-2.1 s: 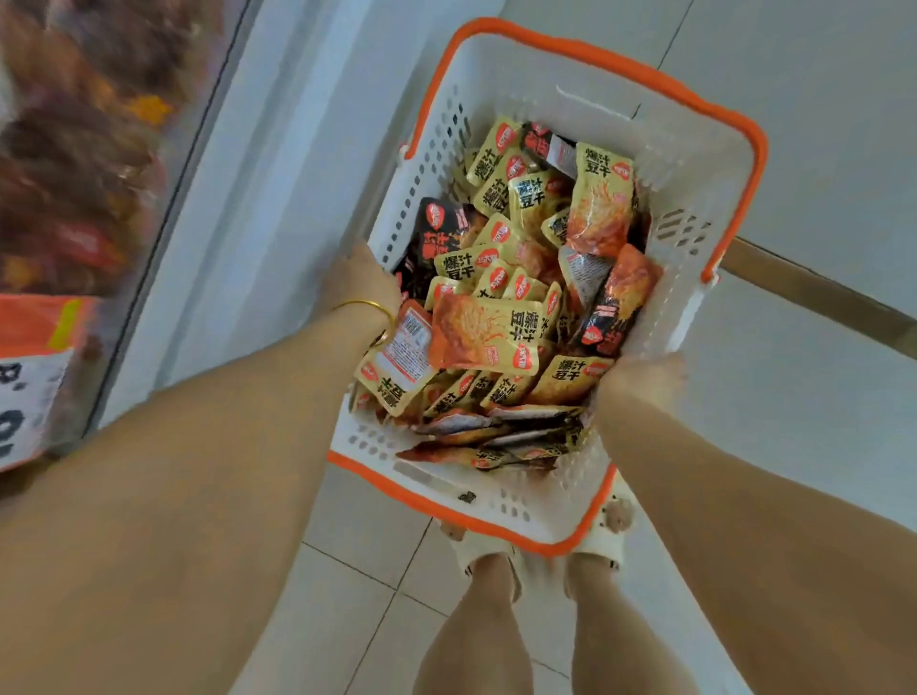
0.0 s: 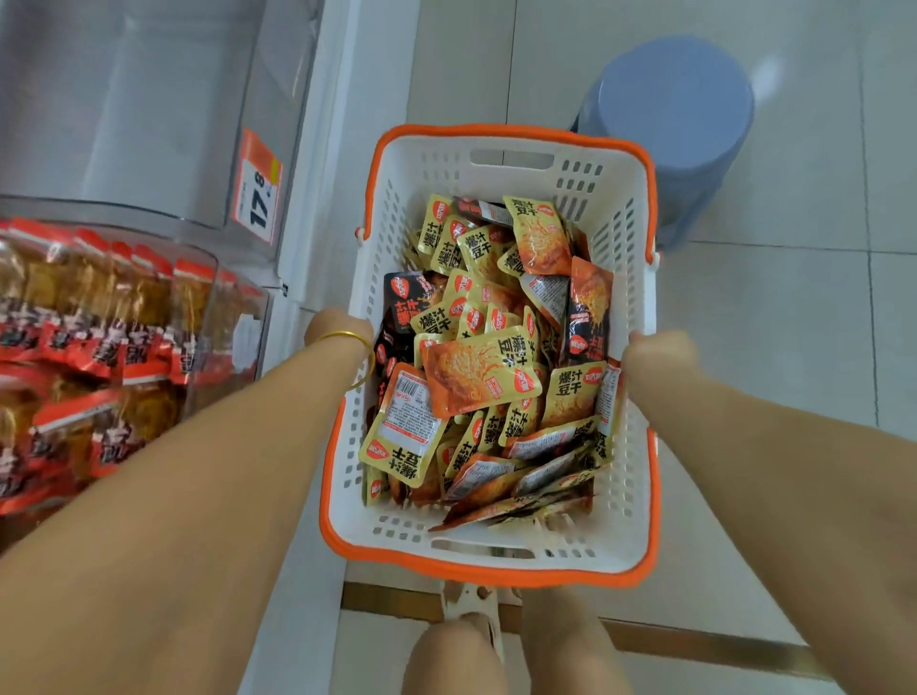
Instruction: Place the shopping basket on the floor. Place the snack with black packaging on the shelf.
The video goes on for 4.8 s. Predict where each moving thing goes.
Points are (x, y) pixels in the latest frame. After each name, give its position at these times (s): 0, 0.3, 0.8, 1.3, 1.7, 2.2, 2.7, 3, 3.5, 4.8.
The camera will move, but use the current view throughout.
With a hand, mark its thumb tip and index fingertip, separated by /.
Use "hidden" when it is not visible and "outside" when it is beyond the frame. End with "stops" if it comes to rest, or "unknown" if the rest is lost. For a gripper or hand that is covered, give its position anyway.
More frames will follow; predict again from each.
white shopping basket with orange handles: (494, 355) (475, 266) (457, 196) (462, 198) (455, 161) (468, 75) (418, 72) (434, 99) (467, 142) (472, 94)
black and orange snack packet: (407, 304) (407, 304) (407, 304) (407, 304) (407, 304) (407, 304) (407, 304) (407, 304) (407, 304) (399, 171)
left hand: (349, 326)/(341, 331) (344, 258)/(332, 261) (360, 195)/(344, 197) (386, 202)/(364, 205) (429, 164)/(417, 163) (461, 84)/(454, 94) (368, 94)/(372, 68) (362, 116)/(371, 98) (385, 143)/(386, 158) (388, 189)/(381, 184)
right hand: (637, 339)/(631, 353) (596, 239)/(603, 258) (561, 185)/(563, 197) (548, 207)/(557, 206) (531, 145)/(533, 136) (515, 27)/(500, 38) (413, 28)/(388, 50) (388, 59)/(373, 78) (384, 96)/(367, 109) (407, 157)/(399, 161)

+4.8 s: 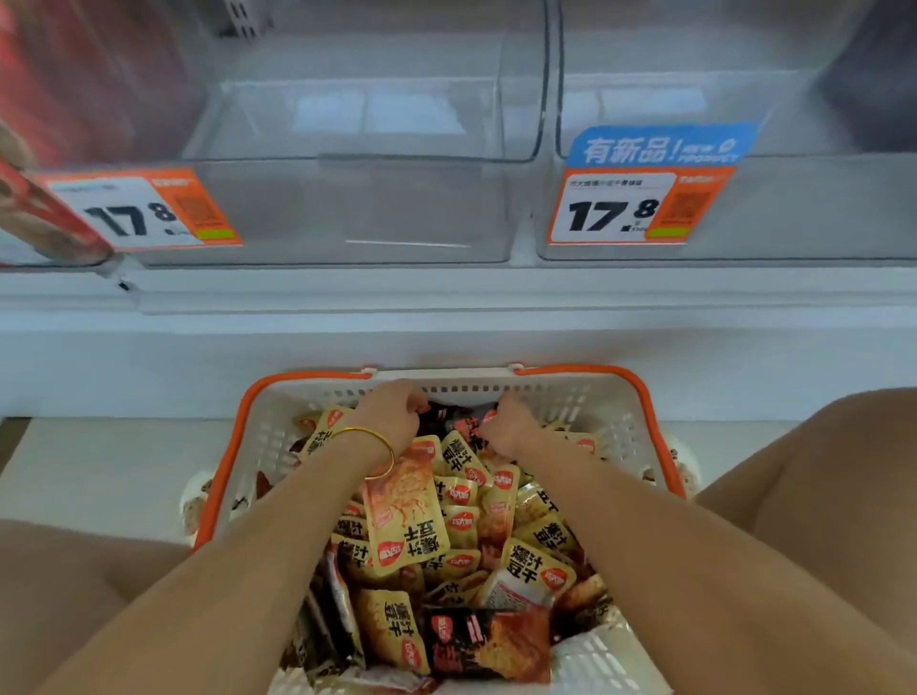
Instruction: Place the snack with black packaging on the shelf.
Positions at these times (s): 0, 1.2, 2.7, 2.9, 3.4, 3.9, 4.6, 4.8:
black and orange snack packet: (458, 421) (533, 397) outside (701, 39) (709, 62) (692, 116) (622, 69) (622, 123)
clear plastic bin with blue label and price tag: (731, 122) (731, 122) (731, 122) (818, 73) (814, 79) (821, 128) (838, 117) (847, 166)
left hand: (404, 407)/(425, 396) (513, 396)/(524, 390) (610, 171)/(602, 115) (601, 204)/(594, 151) (662, 112)/(657, 101) (718, 220)/(707, 188) (709, 191)/(710, 155) (664, 299)/(670, 271)
right hand: (488, 430)/(494, 419) (577, 356)/(579, 373) outside (743, 5)/outside (745, 33)/(739, 10) (726, 72)/(730, 43) (638, 41)/(641, 16) (634, 97)/(637, 76)

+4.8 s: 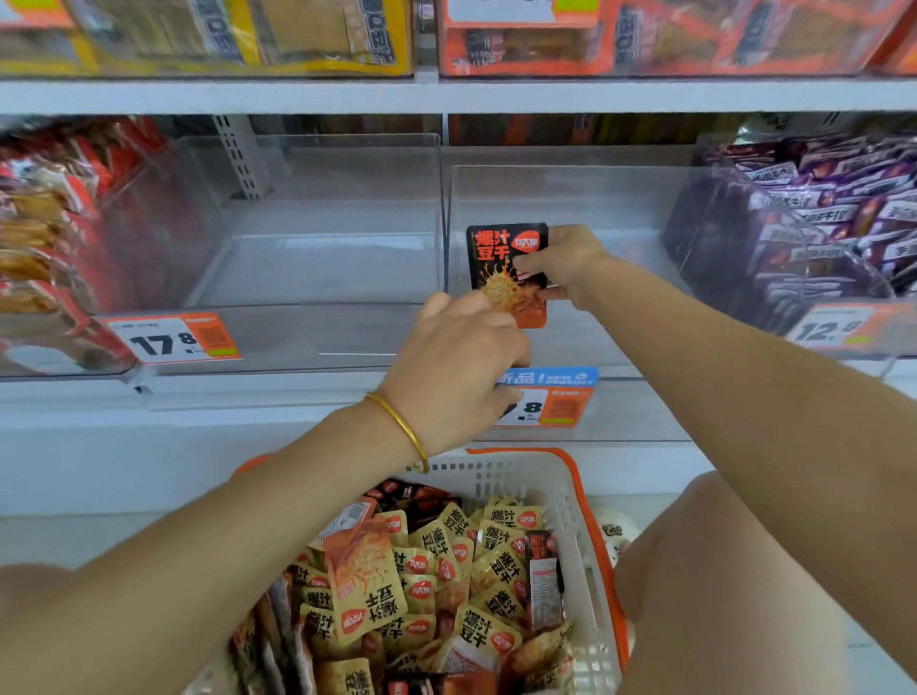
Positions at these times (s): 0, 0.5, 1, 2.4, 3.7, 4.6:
black and orange snack packet: (509, 275) (495, 252) (488, 240) stops
black and orange snack packet: (543, 580) (543, 580) (543, 580) (543, 580) (472, 565) (462, 407)
left hand: (515, 393)/(512, 377) (470, 264)/(456, 239) (457, 246)/(449, 223) (410, 439)/(402, 411) (461, 530)/(466, 528) (429, 373)/(437, 351)
right hand: (509, 264)/(513, 249) (499, 252)/(515, 237) (498, 240)/(518, 218) (471, 483)/(468, 484) (497, 510)/(482, 511) (494, 423)/(466, 403)

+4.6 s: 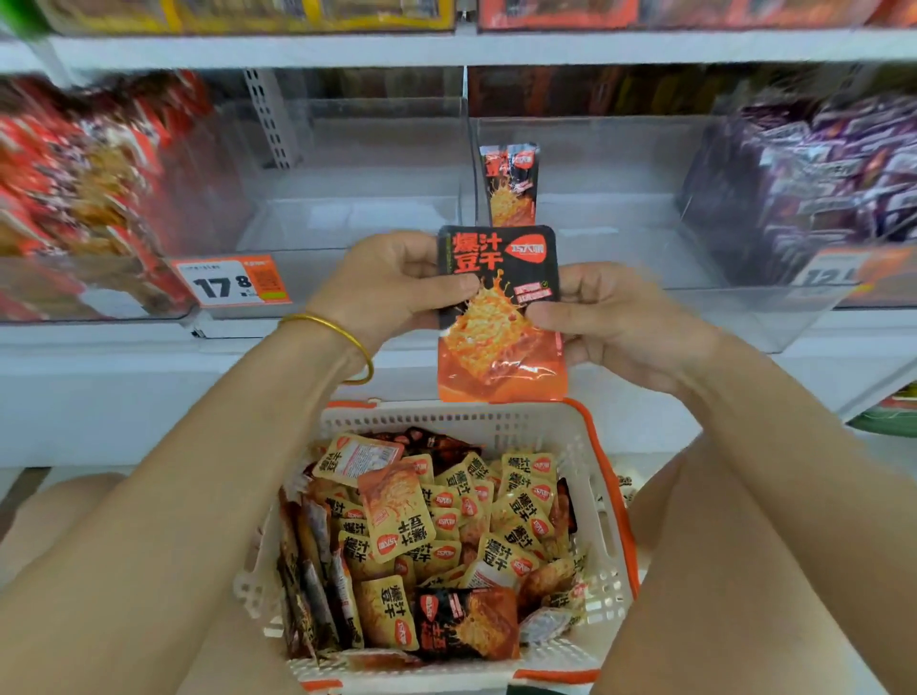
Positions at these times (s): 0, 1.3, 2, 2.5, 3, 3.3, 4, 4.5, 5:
black and orange snack packet: (500, 314) (512, 176) (506, 249) (506, 249) (506, 249) (506, 249) (506, 249) hidden hidden
black and orange snack packet: (467, 623) (467, 623) (467, 623) (467, 623) (472, 538) (471, 460) (531, 261) (519, 189) (513, 190)
left hand: (472, 286)/(478, 267) (503, 181)/(495, 181) (424, 404)/(438, 394) (423, 475)/(445, 470) (455, 472)/(459, 466) (444, 443)/(444, 437) (478, 210)/(481, 201) (507, 195)/(493, 171) (512, 192)/(495, 176)
right hand: (530, 321)/(504, 310) (499, 214)/(534, 200) (478, 430)/(480, 440) (514, 521)/(509, 523) (490, 507)/(493, 513) (502, 456)/(497, 459) (563, 247)/(538, 264) (527, 202)/(532, 196) (519, 194)/(535, 192)

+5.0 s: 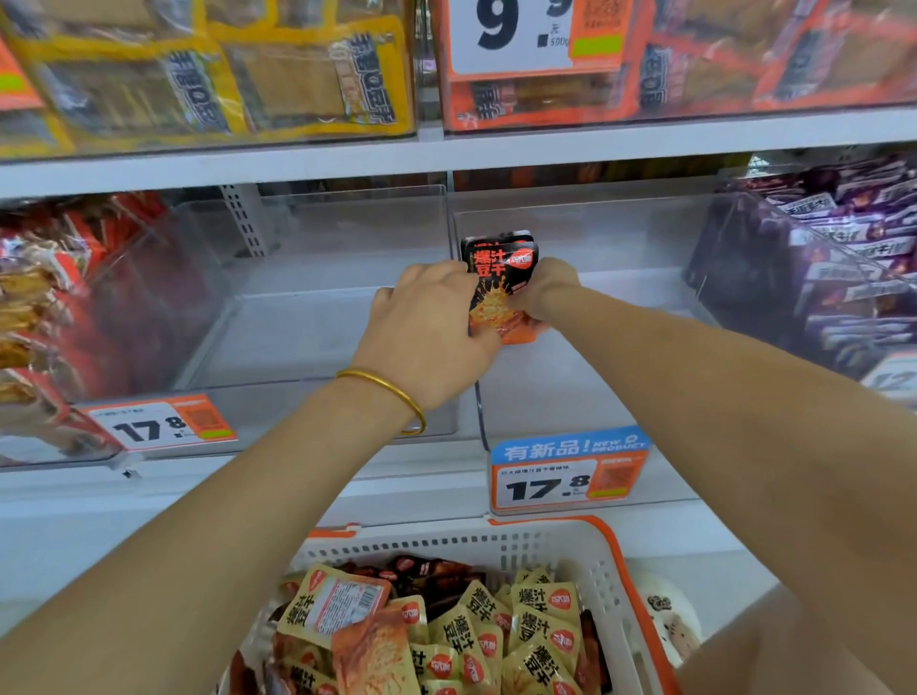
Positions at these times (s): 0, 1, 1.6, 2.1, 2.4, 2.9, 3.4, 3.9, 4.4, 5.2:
black and orange snack packet: (502, 289) (499, 284) (502, 309) (502, 309) (502, 309) (502, 309) (502, 309) hidden hidden hidden
black and orange snack packet: hidden hidden (418, 601) (403, 579) (402, 583) (437, 604) (502, 558) (533, 292) (502, 288) (505, 288)
left hand: (498, 316)/(477, 289) (500, 311)/(475, 272) (358, 615)/(374, 601) (343, 591)/(362, 571) (346, 591)/(364, 570) (401, 556)/(403, 544) (442, 459)/(456, 480) (523, 330)/(484, 328) (493, 324)/(481, 316) (477, 322)/(471, 287)
right hand: (509, 289)/(528, 290) (519, 267)/(550, 265) (455, 638)/(456, 636) (437, 583)/(422, 562) (434, 569)/(422, 569) (447, 553)/(450, 562) (506, 651)/(476, 588) (539, 312)/(540, 280) (508, 294)/(527, 282) (539, 287)/(575, 266)

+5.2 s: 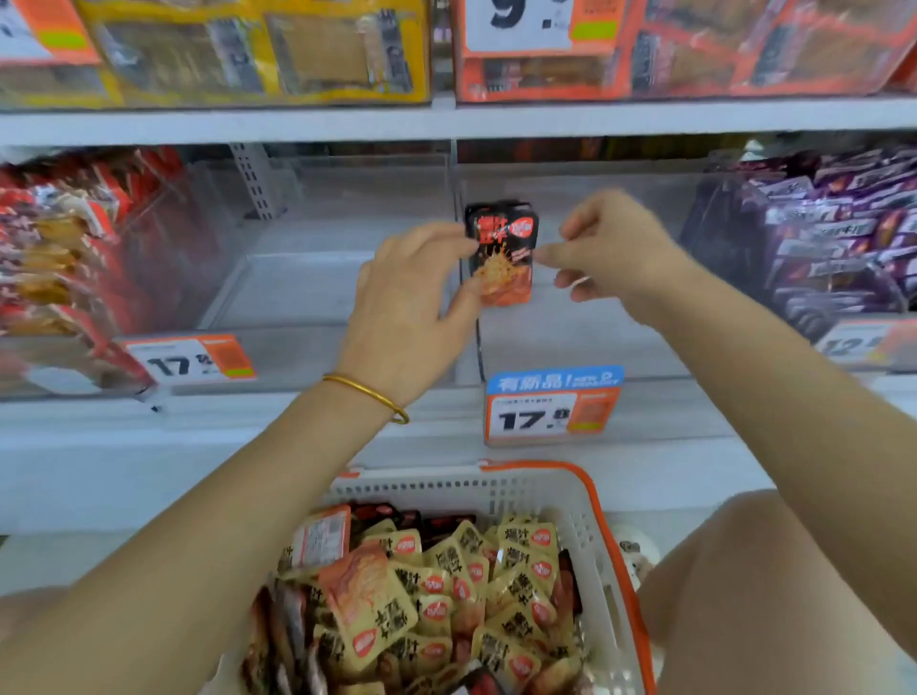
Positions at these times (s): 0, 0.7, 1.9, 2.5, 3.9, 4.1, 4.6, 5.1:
black and orange snack packet: (503, 255) (499, 277) (499, 277) hidden hidden hidden hidden hidden
black and orange snack packet: (384, 516) (368, 524) (456, 476) (520, 266) (506, 267) (502, 268) (502, 289) (502, 289)
left hand: (478, 275)/(474, 248) (319, 503)/(340, 480) (425, 458)/(428, 448) (499, 289)/(473, 277) (500, 281)/(486, 237) (478, 295)/(469, 252) (358, 538)/(384, 516) (349, 539)/(376, 520)
right hand: (533, 252)/(565, 233) (397, 523)/(379, 509) (453, 507)/(454, 448) (523, 286)/(521, 258) (516, 268)/(545, 269) (518, 246)/(545, 244) (452, 560)/(449, 569) (376, 616)/(409, 600)

